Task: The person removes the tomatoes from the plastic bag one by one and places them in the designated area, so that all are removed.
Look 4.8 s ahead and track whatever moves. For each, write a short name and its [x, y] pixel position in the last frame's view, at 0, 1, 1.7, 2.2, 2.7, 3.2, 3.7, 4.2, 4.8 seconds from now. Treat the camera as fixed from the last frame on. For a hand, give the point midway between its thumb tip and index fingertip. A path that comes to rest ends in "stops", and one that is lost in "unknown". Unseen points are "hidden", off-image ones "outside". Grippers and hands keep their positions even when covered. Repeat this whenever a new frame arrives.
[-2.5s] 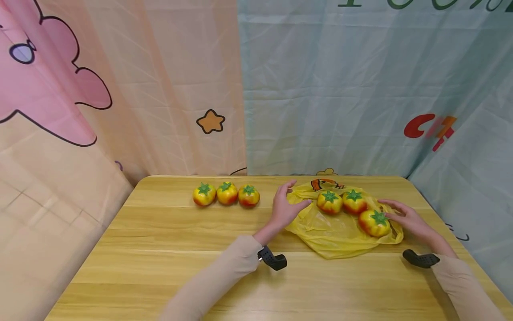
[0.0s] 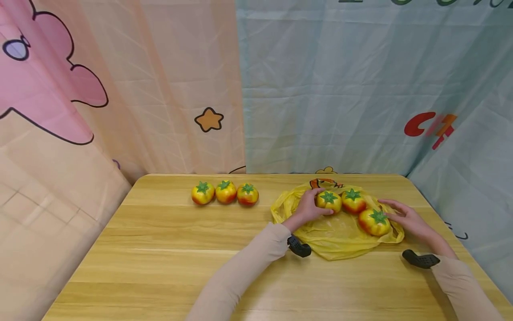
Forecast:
yellow-red tomato: [329, 202] [325, 204] [324, 201] [315, 203] [303, 203] [282, 207] [259, 215] [247, 219] [245, 213]
left hand: [329, 200] [325, 202] [323, 200] [314, 201] [302, 202] [281, 207] [257, 215] [245, 219] [243, 213]

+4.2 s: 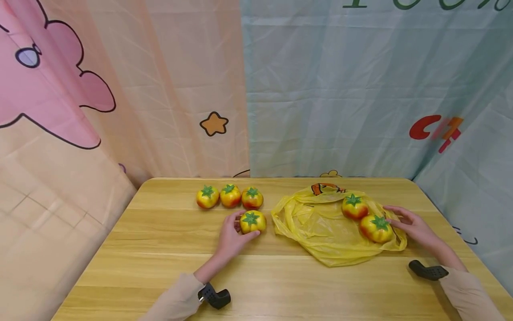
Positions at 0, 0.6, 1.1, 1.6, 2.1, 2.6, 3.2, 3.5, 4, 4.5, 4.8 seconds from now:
left hand: [250, 222] [248, 216] [249, 216] [248, 216] [249, 215] [249, 214] [260, 207] [279, 207] [312, 209] [341, 212] [355, 212]

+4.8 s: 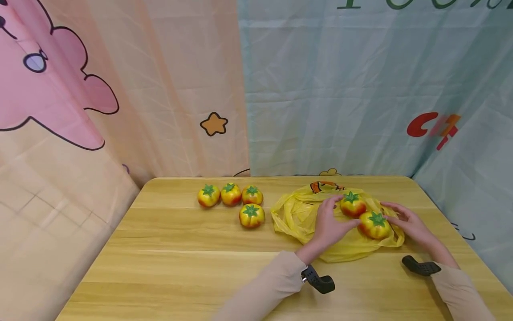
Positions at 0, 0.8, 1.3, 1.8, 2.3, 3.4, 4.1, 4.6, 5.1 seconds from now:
yellow-red tomato: [374, 225] [374, 225] [374, 224] [374, 225] [374, 226] [365, 223] [346, 220] [314, 216] [280, 213]
left hand: [352, 209] [372, 221] [375, 225] [373, 226] [371, 226] [364, 225] [344, 221] [312, 217] [277, 215]

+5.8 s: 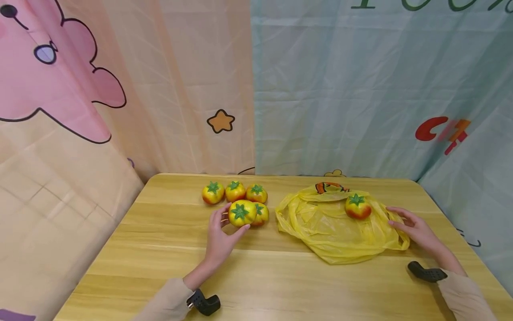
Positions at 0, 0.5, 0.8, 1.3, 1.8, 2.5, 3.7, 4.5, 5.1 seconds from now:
yellow-red tomato: [242, 213] [227, 212] stops
left hand: [239, 216] [223, 215] [223, 215] [224, 214] [225, 214] [225, 214] [252, 206] [296, 207] [318, 205]

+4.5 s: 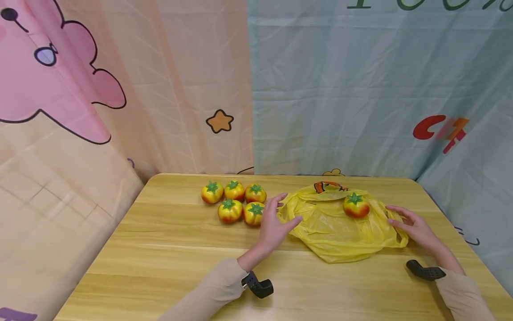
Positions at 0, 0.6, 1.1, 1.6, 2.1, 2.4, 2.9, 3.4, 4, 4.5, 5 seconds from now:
yellow-red tomato: [356, 205] [356, 205] [356, 205] [356, 205] [356, 205] [356, 205] [356, 204] [356, 204] [354, 203] [349, 201] [337, 200]
left hand: [294, 206] [316, 203] [330, 198] [343, 196] [351, 196] [354, 199] [359, 203] [358, 203] [356, 202] [351, 199] [337, 199]

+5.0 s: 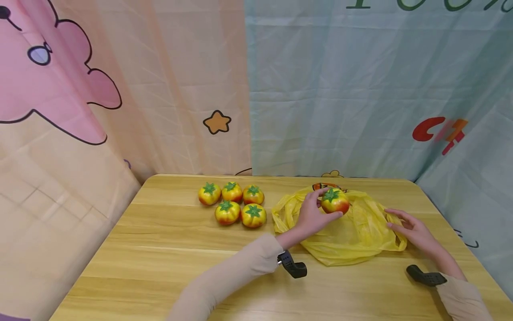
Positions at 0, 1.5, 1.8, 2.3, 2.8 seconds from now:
yellow-red tomato: [335, 202] [263, 206] [245, 210] [221, 214] [202, 212]
left hand: [336, 201] [261, 207] [244, 210] [219, 216] [200, 214]

